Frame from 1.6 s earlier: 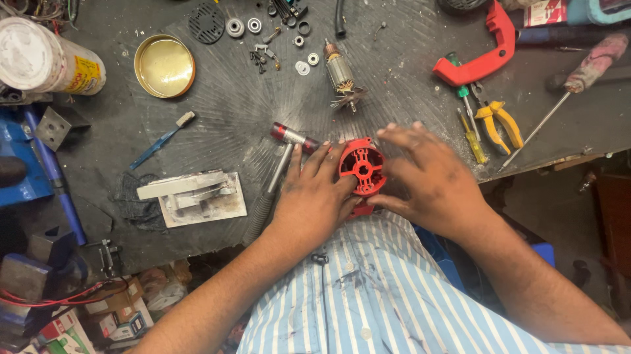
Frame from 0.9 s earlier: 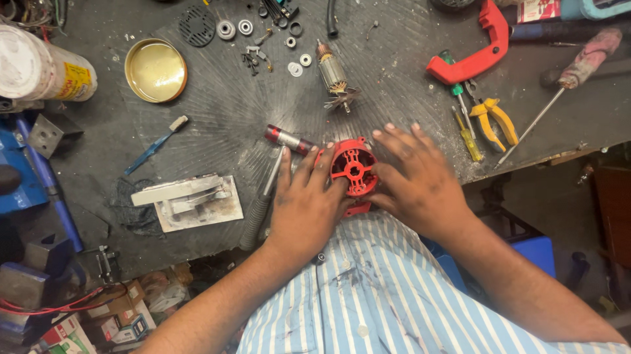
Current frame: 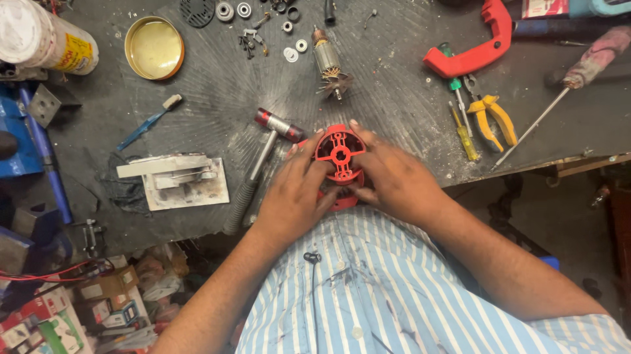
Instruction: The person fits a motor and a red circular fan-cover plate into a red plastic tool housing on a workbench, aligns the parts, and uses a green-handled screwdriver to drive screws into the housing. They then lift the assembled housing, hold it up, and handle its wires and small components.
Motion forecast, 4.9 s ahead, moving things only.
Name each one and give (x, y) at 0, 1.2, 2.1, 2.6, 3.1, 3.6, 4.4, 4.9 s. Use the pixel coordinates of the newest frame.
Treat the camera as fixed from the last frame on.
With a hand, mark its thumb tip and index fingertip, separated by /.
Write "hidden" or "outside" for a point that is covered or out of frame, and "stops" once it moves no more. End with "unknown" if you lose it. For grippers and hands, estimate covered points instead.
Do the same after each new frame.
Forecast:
red plastic motor housing: (340, 161) (343, 159) (345, 155) (346, 157) (347, 162) (349, 170) (353, 167) (342, 168)
left hand: (339, 191)/(328, 163) (349, 186)/(322, 130) (346, 186)/(327, 130) (283, 164)/(277, 149) (280, 178)/(267, 156) (355, 229)/(337, 159) (347, 214)/(343, 158) (333, 207)/(331, 150)
right hand: (351, 190)/(357, 158) (355, 184)/(358, 124) (357, 183)/(357, 127) (341, 190)/(357, 115) (336, 183)/(350, 123) (342, 186)/(358, 151) (373, 211)/(384, 186) (361, 217)/(361, 186)

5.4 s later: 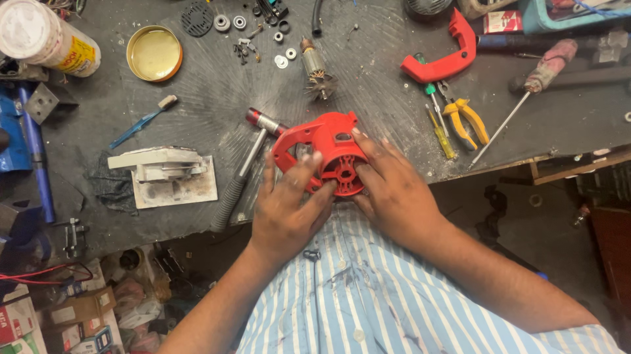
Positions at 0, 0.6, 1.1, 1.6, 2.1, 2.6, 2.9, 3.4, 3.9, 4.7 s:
red plastic motor housing: (333, 153) (341, 155) (326, 148) (325, 148) (322, 152) (323, 159) (327, 153) (320, 163) (325, 166) (325, 162)
left hand: (331, 198)/(331, 186) (320, 207)/(330, 185) (315, 196)/(311, 166) (304, 197)/(316, 172) (312, 201)/(311, 179) (310, 208)/(309, 193) (313, 192)/(314, 179) (314, 186)/(307, 178) (316, 192)/(311, 187) (302, 189)/(311, 173)
right hand: (354, 198)/(356, 166) (356, 205)/(363, 177) (354, 193)/(348, 155) (348, 195)/(347, 159) (348, 201)/(342, 166) (347, 202)/(346, 180) (359, 185)/(349, 164) (326, 193)/(335, 163) (336, 191)/(343, 171) (344, 185)/(345, 169)

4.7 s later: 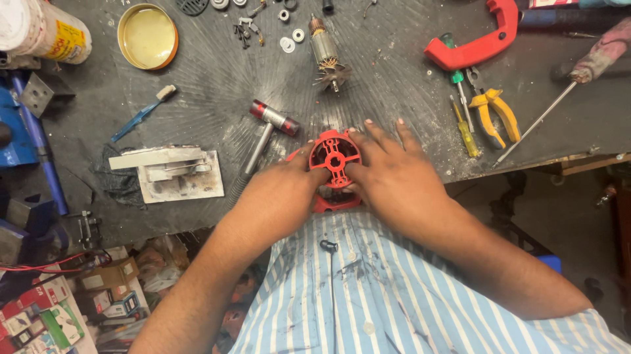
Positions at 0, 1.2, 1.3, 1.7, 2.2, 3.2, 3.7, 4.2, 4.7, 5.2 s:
red plastic motor housing: (335, 164) (334, 163) (333, 163) (334, 163) (337, 160) (358, 199) (358, 204) (353, 210) stops
left hand: (311, 193)/(320, 176) (340, 207)/(319, 175) (337, 206)/(323, 172) (334, 192)/(322, 177) (350, 196)/(329, 125) (329, 175)/(340, 151) (323, 178)/(346, 149) (317, 179)/(356, 156) (318, 180)/(357, 157) (321, 179)/(342, 157)
right hand: (355, 190)/(357, 172) (353, 191)/(354, 163) (354, 187)/(354, 163) (355, 186)/(353, 165) (363, 186)/(362, 140) (360, 238)/(367, 152) (365, 248)/(368, 164) (363, 255)/(360, 175) (363, 256)/(359, 174) (363, 252)/(364, 170)

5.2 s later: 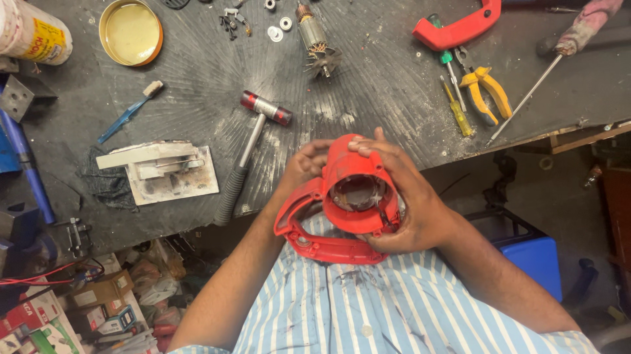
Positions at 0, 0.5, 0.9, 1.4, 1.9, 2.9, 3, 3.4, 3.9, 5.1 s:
red plastic motor housing: (353, 195) (357, 175) (369, 169) (356, 166) (355, 160) (305, 152) (311, 148) (342, 140) (355, 132) (361, 134)
left hand: (318, 166)/(337, 144) (323, 216)/(346, 181) (348, 172)/(342, 120) (343, 166)/(341, 128) (338, 151)/(338, 119) (331, 193)/(341, 141) (306, 166)/(318, 118) (306, 192)/(281, 115) (364, 155)/(352, 87) (345, 162)/(333, 145)
right hand: (366, 234)/(362, 148) (368, 208)/(365, 130) (369, 202)/(377, 129) (377, 163)/(359, 131) (385, 136)/(373, 116) (349, 212)/(397, 134) (338, 187)/(381, 134) (383, 163)/(397, 140) (390, 186)/(399, 181) (365, 169)/(381, 145)

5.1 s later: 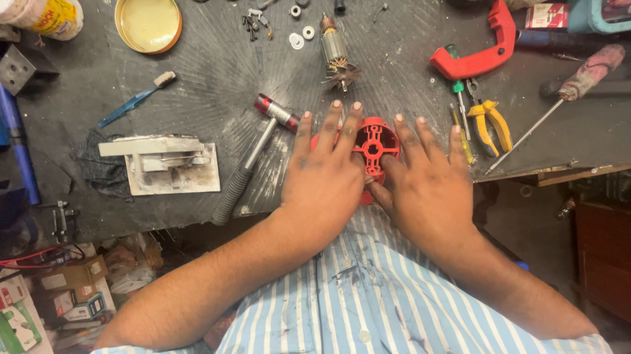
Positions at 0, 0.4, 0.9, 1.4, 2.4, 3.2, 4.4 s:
left hand: (355, 178)/(345, 160) (363, 187)/(348, 167) (355, 186)/(351, 169) (356, 187)/(354, 163) (360, 195)/(345, 158) (360, 184)/(355, 163) (366, 183)/(353, 160)
right hand: (373, 186)/(390, 165) (370, 189)/(390, 166) (376, 189)/(385, 168) (377, 185)/(391, 156) (373, 185)/(387, 164) (382, 194)/(406, 151) (467, 99)/(459, 81)

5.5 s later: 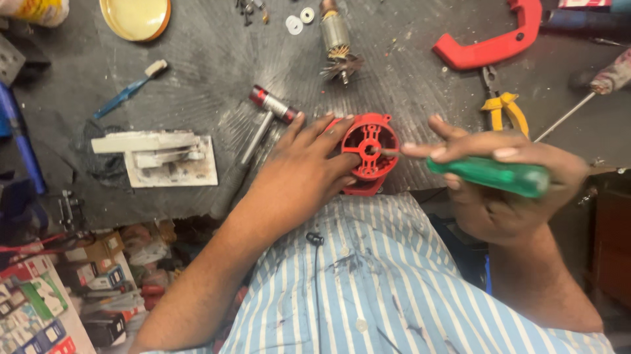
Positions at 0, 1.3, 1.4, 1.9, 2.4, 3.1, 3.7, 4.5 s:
green-handled screwdriver: (458, 167) (362, 137) (361, 127) (362, 135) (386, 140) (381, 120) (429, 156) (488, 136)
left hand: (350, 185)/(351, 164) (353, 180)/(352, 154) (355, 181)/(352, 155) (354, 177)/(353, 153) (350, 178)/(353, 156) (345, 175)/(351, 157) (345, 181)/(344, 159) (368, 187)/(351, 163)
right hand: (454, 170)/(494, 140) (371, 146)/(368, 105) (367, 143)/(369, 97) (362, 154)/(363, 112) (373, 150)/(389, 120) (370, 138)/(390, 93) (410, 158)/(439, 119) (476, 146)/(523, 111)

